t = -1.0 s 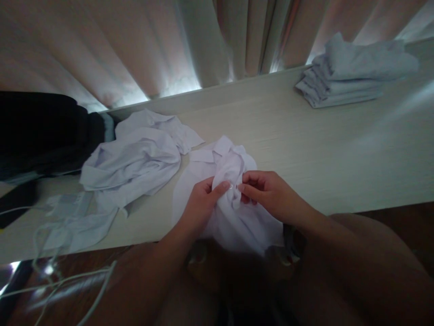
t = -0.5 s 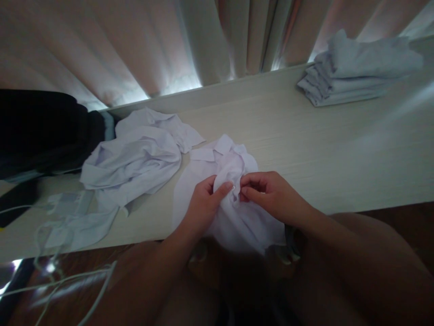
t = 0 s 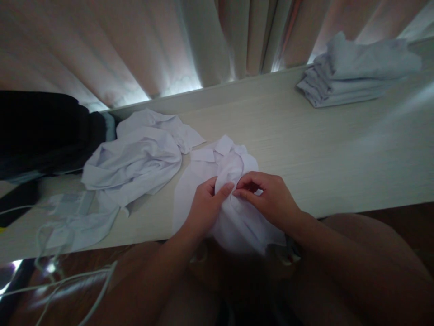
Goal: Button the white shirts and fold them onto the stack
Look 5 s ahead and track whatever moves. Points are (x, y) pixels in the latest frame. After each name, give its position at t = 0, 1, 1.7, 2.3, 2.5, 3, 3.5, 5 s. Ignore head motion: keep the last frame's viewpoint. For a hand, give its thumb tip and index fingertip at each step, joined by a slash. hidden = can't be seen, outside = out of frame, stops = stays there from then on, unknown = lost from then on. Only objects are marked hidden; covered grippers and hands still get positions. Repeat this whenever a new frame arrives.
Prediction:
left hand: (234, 183)/(233, 189) (234, 189)/(234, 197) (231, 191)/(231, 201) (233, 195)/(229, 204) (232, 196)/(227, 205) (231, 196)/(227, 206) (230, 190)/(229, 199) (229, 186)/(231, 187)

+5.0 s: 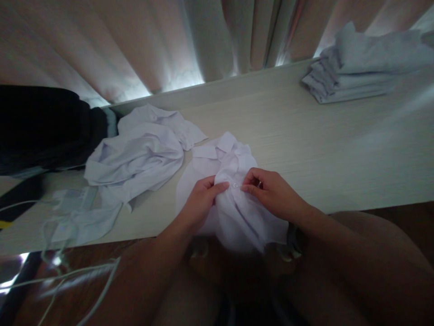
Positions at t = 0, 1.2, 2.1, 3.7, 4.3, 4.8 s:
white long-sleeved collared shirt: (234, 199) (235, 199) (237, 200) (224, 215) (211, 289) outside
left hand: (232, 183)/(234, 184) (224, 174)/(219, 178) (230, 189)/(234, 173) (192, 169)/(193, 167) (136, 233)/(158, 213) outside/(64, 188)
right hand: (244, 187)/(246, 189) (245, 172)/(250, 167) (250, 177)/(242, 176) unknown

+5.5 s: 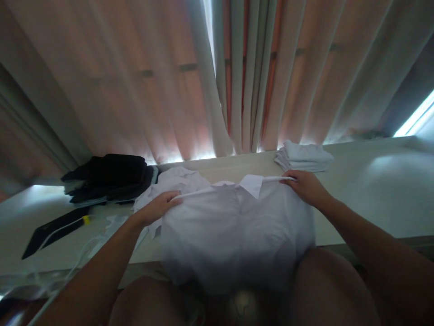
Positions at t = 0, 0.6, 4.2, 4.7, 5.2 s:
white long-sleeved collared shirt: (237, 231) (234, 219) (249, 219) (251, 220) (239, 215)
left hand: (184, 199)/(182, 202) (193, 168)/(189, 170) (243, 212)/(242, 199) (244, 212)/(242, 201) (209, 202)/(209, 197)
right hand: (283, 177)/(282, 180) (256, 159)/(262, 161) unknown

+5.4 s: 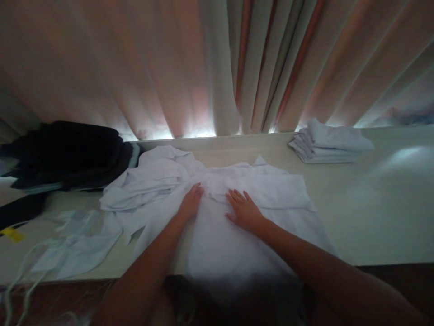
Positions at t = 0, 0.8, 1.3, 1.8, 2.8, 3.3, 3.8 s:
white long-sleeved collared shirt: (244, 225) (256, 226) (256, 228) (258, 228) (258, 227) (258, 226) (254, 227)
left hand: (202, 192)/(203, 185) (220, 193)/(216, 184) (220, 194)/(217, 185) (219, 194)/(216, 185) (219, 191)/(216, 193) (218, 190)/(215, 188) unknown
right hand: (228, 215)/(226, 197) (324, 208)/(322, 210) (325, 213)/(321, 202) (319, 199)/(319, 201) (316, 199)/(318, 198) (304, 195)/(312, 185) (282, 204)/(287, 188)

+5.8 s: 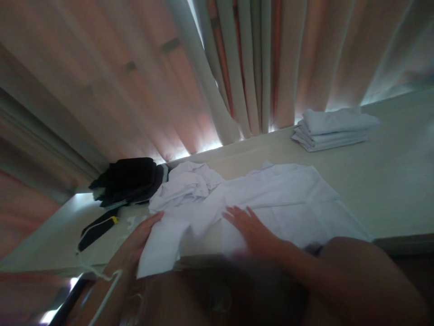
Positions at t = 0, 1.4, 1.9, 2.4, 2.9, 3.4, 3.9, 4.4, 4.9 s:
white long-sleeved collared shirt: (275, 213) (270, 213) (279, 213) (279, 213) (271, 216) (268, 216) (268, 215) (267, 218) (266, 215)
left hand: (169, 214)/(176, 218) (220, 184)/(218, 187) (222, 189)/(222, 188) (238, 204)/(235, 195) (243, 176)/(246, 170) (248, 177)/(251, 175) (249, 178)/(253, 175) (252, 181)/(252, 182) (249, 182)/(245, 179)
right hand: (234, 254)/(225, 214) (308, 166)/(300, 170) (326, 164)/(318, 169) (324, 181)/(323, 171) (292, 176)/(289, 164) (273, 172)/(269, 172) (268, 172)/(269, 176) (267, 174)/(271, 173) (267, 172)/(268, 171)

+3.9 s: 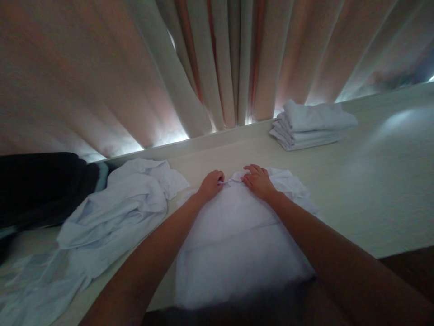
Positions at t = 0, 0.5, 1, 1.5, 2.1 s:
left hand: (220, 184)/(225, 180) (224, 188)/(224, 188) (219, 190)/(214, 185) (215, 189)/(209, 175) (214, 178)/(209, 167)
right hand: (243, 178)/(244, 181) (242, 179)/(246, 176) (242, 178)/(243, 176) (235, 189)/(231, 178) (232, 177)/(232, 166)

